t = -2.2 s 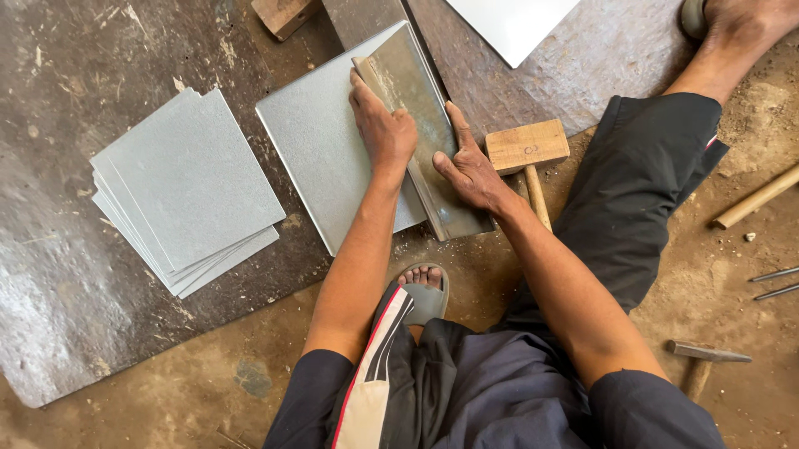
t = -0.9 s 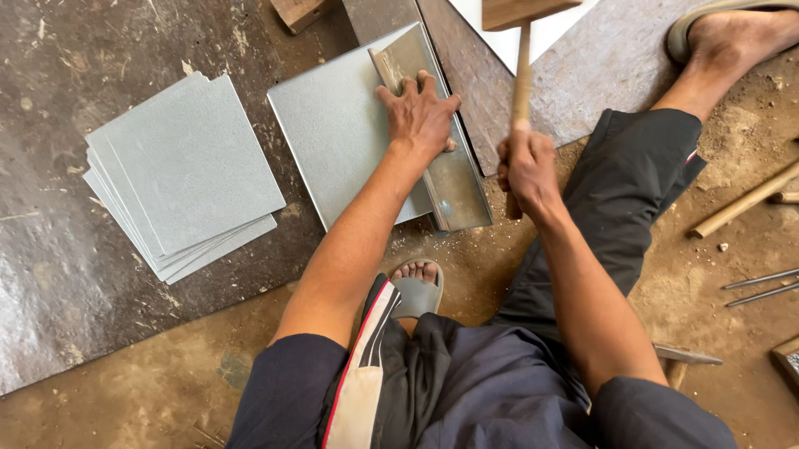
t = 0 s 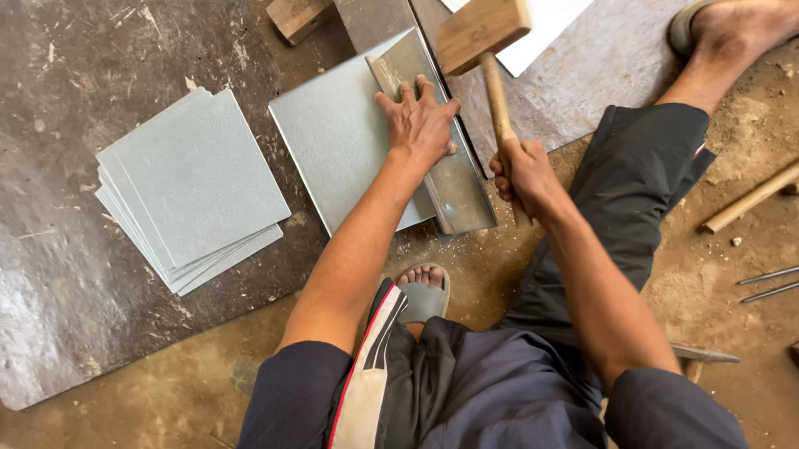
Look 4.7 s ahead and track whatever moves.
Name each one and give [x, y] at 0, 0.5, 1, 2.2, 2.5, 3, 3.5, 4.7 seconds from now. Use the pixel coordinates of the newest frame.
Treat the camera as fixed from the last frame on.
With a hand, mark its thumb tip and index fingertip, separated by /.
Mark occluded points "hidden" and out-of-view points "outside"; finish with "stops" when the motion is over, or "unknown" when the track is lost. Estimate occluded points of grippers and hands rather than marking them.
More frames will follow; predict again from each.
wooden mallet: [488, 56] [470, 49] [455, 41] [531, 120] [500, 151] [499, 151] [492, 118] [536, 121]
left hand: [451, 150]/[452, 113] [450, 152]/[452, 110] [452, 151]/[451, 112] [405, 119]/[372, 96] [402, 119]/[368, 93] [403, 116]/[367, 89] [405, 114]/[371, 90] [411, 116]/[374, 93]
right hand: [505, 133]/[501, 164] [490, 131]/[492, 165] [481, 116]/[488, 154] [527, 204]/[520, 238] [524, 230]/[521, 260] [517, 231]/[521, 252] [509, 198]/[515, 217] [530, 201]/[516, 239]

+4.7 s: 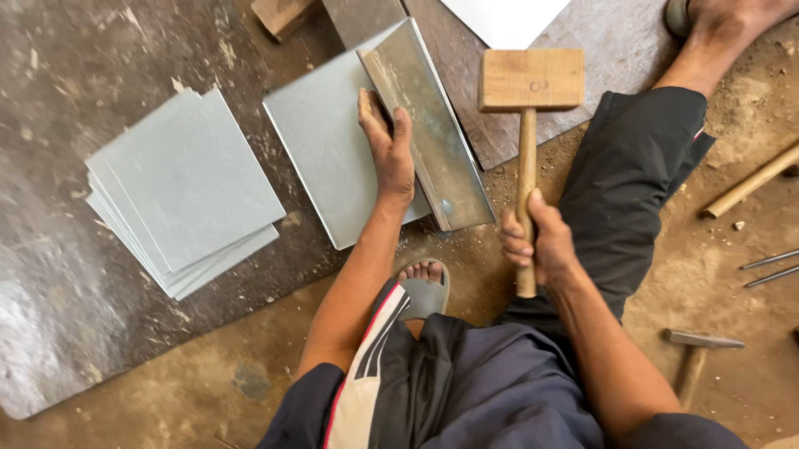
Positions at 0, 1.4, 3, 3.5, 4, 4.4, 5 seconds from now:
wooden mallet: [529, 110] [495, 103] [501, 165] [500, 169] [505, 172] [580, 145] [533, 144]
long steel angle bar: [426, 127] [423, 128] [424, 121] [422, 127] [421, 123] [425, 105] [418, 105]
left hand: [401, 110]/[363, 87] [385, 106]/[357, 61] [432, 140]/[437, 88] [432, 141]/[430, 96] [433, 141]/[439, 91] [464, 121]/[421, 75] [400, 140]/[379, 85]
right hand: [526, 192]/[513, 231] [469, 174]/[492, 183] [517, 241]/[527, 264] [516, 239]/[523, 259] [524, 233]/[536, 253] [558, 211]/[542, 244] [537, 181]/[570, 154]

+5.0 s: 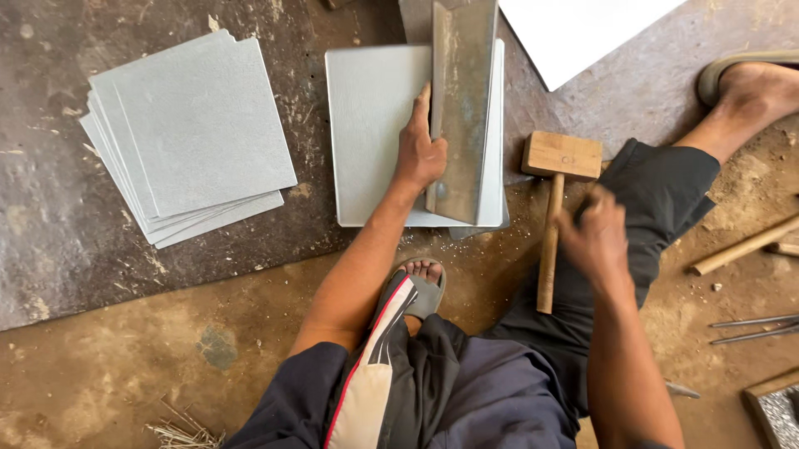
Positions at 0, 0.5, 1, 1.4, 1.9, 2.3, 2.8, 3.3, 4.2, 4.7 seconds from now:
wooden mallet: [559, 175] [559, 175] [559, 175] [559, 175] [559, 175] [559, 175] [561, 107] [538, 65] [544, 61] [528, 105]
long steel angle bar: [461, 110] [452, 151] [419, 118] [455, 162] [464, 166] [468, 167] [462, 143] stops
square metal sheet with folded edges: [412, 135] [411, 138] [415, 155] [421, 166] [460, 141] stops
left hand: [434, 139]/[428, 80] [414, 170]/[440, 111] [395, 160]/[384, 92] [442, 165]/[401, 120] [445, 136]/[412, 76] [489, 157]/[509, 120] [472, 116]/[488, 111] [460, 118]/[484, 109] [473, 134]/[495, 107] [479, 163]/[489, 146]
right hand: [554, 209]/[590, 191] [535, 94]/[544, 86] [522, 172]/[517, 184] [507, 199]/[504, 172] [476, 218]/[499, 236] [522, 215]/[542, 197] [535, 191]/[528, 215] [531, 137]/[519, 173] [539, 139]/[528, 178] [528, 187]/[526, 212]

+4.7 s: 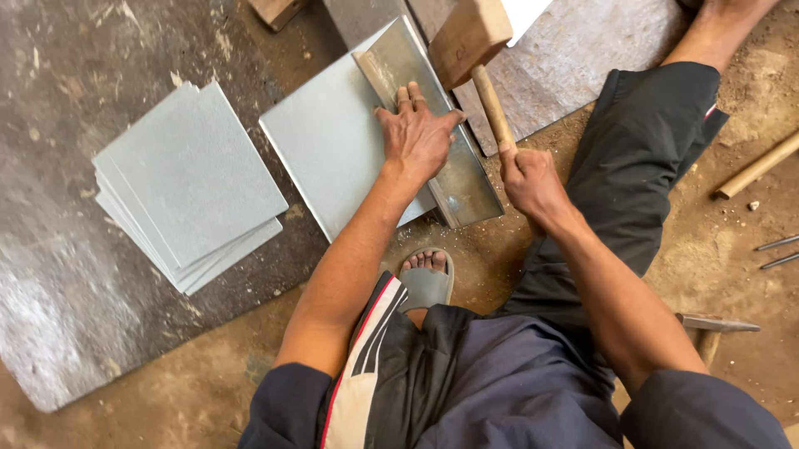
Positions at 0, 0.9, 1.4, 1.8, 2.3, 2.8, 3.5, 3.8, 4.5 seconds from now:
wooden mallet: [477, 67] [453, 52] [479, 80] [515, 81] [519, 129] [520, 153] [488, 80] [486, 56] [559, 93]
long steel angle bar: [428, 125] [433, 125] [409, 101] [420, 108] [430, 124] [428, 128] [416, 98] [413, 96] [447, 121]
left hand: [451, 139]/[458, 119] [443, 114]/[451, 82] [386, 93]/[356, 66] [384, 85]/[357, 61] [381, 85]/[358, 59] [383, 96]/[346, 62] [387, 87]/[357, 60] [387, 87]/[360, 60] [433, 104]/[384, 72]
right hand: [504, 151]/[511, 176] [489, 126]/[506, 155] [511, 157]/[511, 194] [518, 165]/[514, 202] [529, 209]/[528, 242] [524, 222]/[529, 246] [510, 168]/[519, 198] [498, 139]/[509, 168] [567, 175]/[545, 217]

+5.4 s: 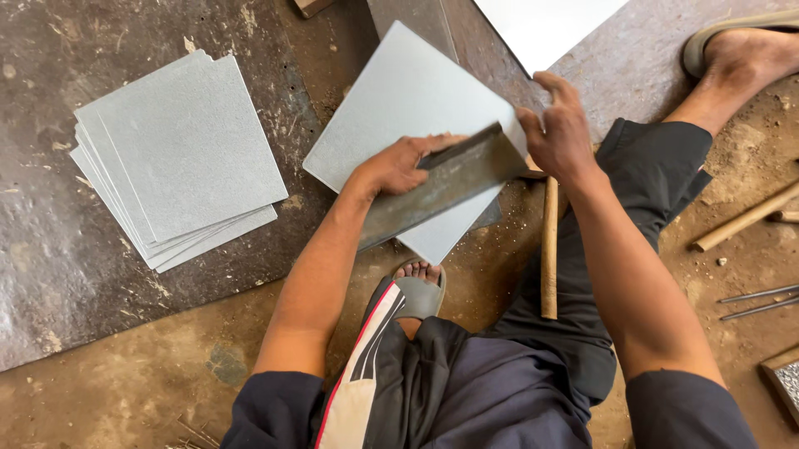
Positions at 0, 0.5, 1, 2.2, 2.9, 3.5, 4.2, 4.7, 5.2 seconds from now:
wooden mallet: [549, 182] [549, 182] [549, 182] [547, 65] [515, 54] [500, 58] [491, 42] [474, 58] [503, 104]
long steel angle bar: [437, 187] [409, 169] [445, 142] [448, 140] [450, 140] [447, 141] [448, 141] [456, 143] [436, 137]
square metal sheet with folded edges: [415, 142] [388, 142] [381, 137] stops
left hand: [432, 178]/[468, 135] [388, 169]/[387, 97] [419, 124]/[382, 70] [462, 142]/[468, 108] [460, 146]/[466, 110] [458, 146]/[465, 108] [460, 142]/[468, 106] [455, 108]/[459, 61] [415, 107]/[383, 74]
right hand: [524, 113]/[537, 126] [485, 156]/[485, 122] [466, 159]/[477, 119] [534, 146]/[519, 177] [516, 131]/[508, 170] [511, 140]/[512, 168] [499, 122]/[505, 151] [499, 132]/[505, 164] [519, 177]/[514, 206]

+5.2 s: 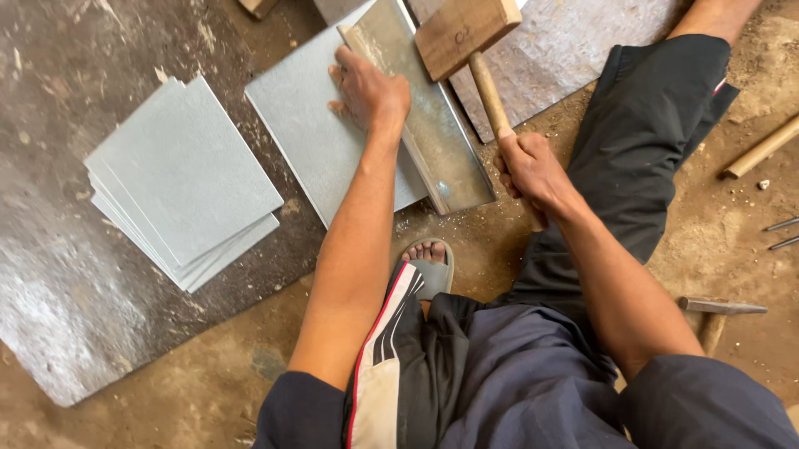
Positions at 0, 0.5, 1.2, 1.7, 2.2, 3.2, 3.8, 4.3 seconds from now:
wooden mallet: [474, 57] [494, 98] [509, 126] [522, 116] [497, 62] [529, 81] [494, 59] [507, 87]
long steel angle bar: [418, 107] [420, 112] [428, 119] [430, 118] [418, 104] [431, 115] [419, 118] [432, 116]
square metal sheet with folded edges: [350, 117] [350, 117] [350, 117] [350, 117] [350, 117] [359, 128] [365, 128] [362, 137]
left hand: [388, 82]/[346, 56] [386, 80]/[344, 54] [383, 80]/[345, 48] [385, 74]/[343, 49] [388, 77]/[349, 53] [406, 86]/[350, 61] [401, 143]/[362, 96] [389, 93]/[360, 52]
right hand: [506, 134]/[507, 166] [527, 166]/[521, 198] [536, 198]/[533, 229] [521, 191]/[523, 213] [505, 153]/[512, 178] [543, 166]/[528, 210] [477, 154]/[502, 165] [480, 160]/[502, 171]

